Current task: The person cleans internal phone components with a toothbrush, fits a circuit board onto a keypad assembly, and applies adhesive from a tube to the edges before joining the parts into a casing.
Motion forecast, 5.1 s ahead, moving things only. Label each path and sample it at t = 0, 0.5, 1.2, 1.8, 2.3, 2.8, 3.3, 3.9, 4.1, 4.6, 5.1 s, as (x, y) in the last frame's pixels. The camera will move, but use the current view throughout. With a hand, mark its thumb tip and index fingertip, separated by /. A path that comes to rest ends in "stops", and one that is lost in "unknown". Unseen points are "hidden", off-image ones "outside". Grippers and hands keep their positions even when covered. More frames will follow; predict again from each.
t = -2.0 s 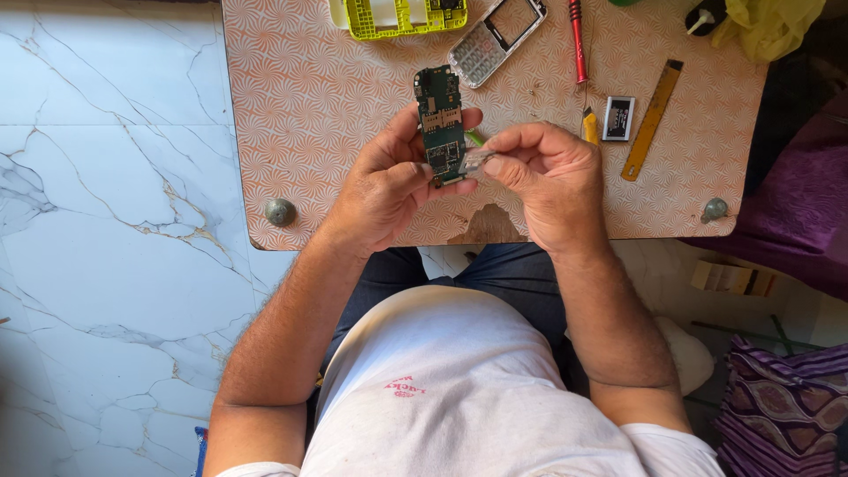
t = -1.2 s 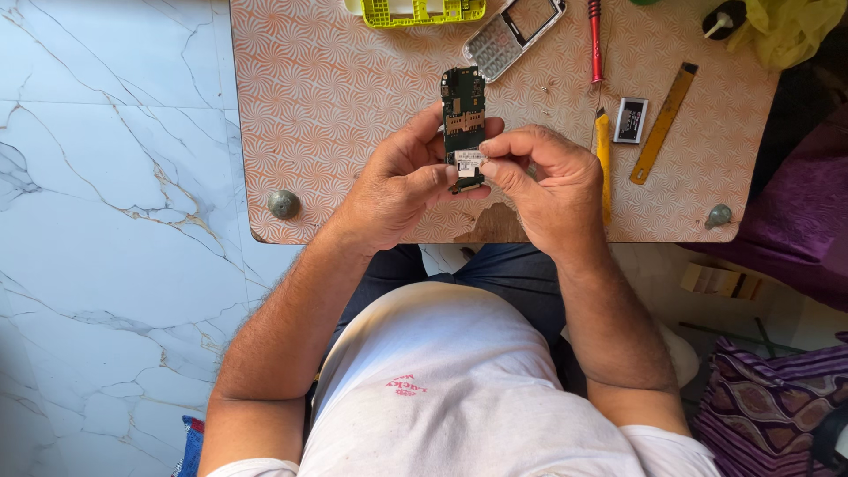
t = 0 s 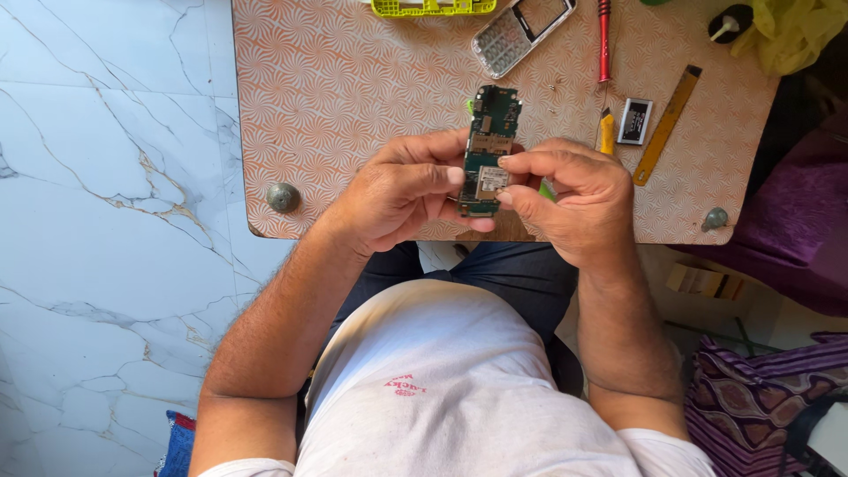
green phone circuit board: (489, 150) (495, 152) (503, 152) (504, 153) (510, 151) (510, 150) (508, 148) (501, 144) (500, 144) (500, 141) (507, 141)
left hand: (457, 174)/(499, 140) (464, 173)/(493, 132) (467, 175)/(474, 170) (472, 175)/(479, 179) (468, 174)/(483, 178) (470, 188)/(483, 183) (463, 189)/(481, 180) (474, 188)/(475, 179) (472, 187)/(473, 178) (472, 184)/(477, 174) (473, 187)/(481, 172)

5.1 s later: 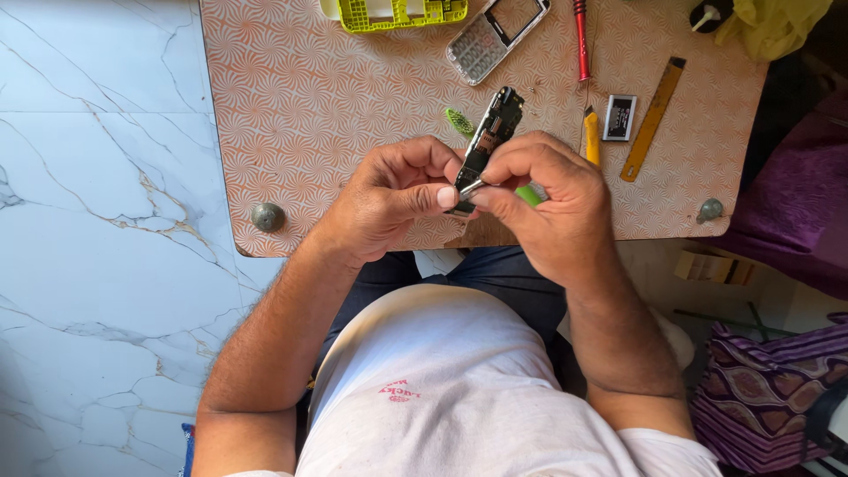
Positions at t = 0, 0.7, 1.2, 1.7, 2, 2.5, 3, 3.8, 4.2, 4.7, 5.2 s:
left hand: (452, 196)/(461, 180) (450, 192)/(456, 173) (447, 189)/(456, 169) stops
right hand: (475, 190)/(489, 181) (469, 194)/(483, 165) (479, 196)/(481, 175) (482, 192)/(486, 177) (482, 192)/(481, 181) (480, 195)/(480, 183) (479, 197)/(479, 182) (477, 198)/(476, 182) stops

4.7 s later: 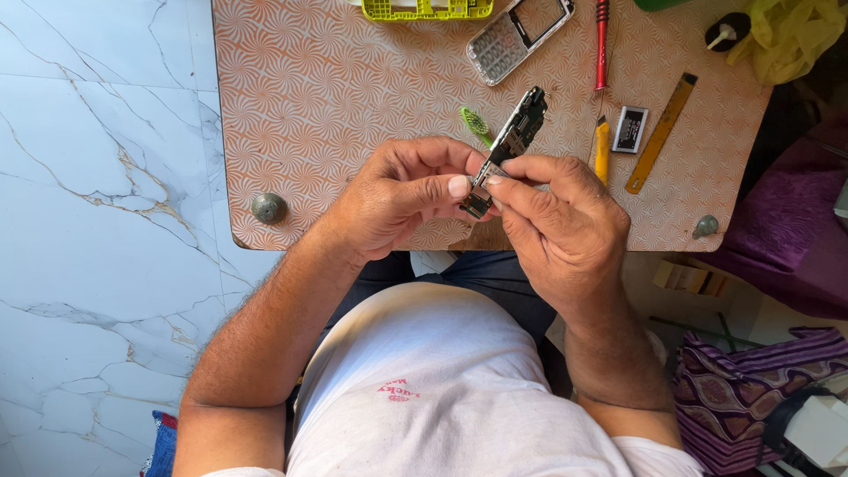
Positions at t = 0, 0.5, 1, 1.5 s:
left hand: (459, 183)/(486, 168) (460, 187)/(486, 168) (465, 194)/(485, 172) (471, 202)/(488, 174)

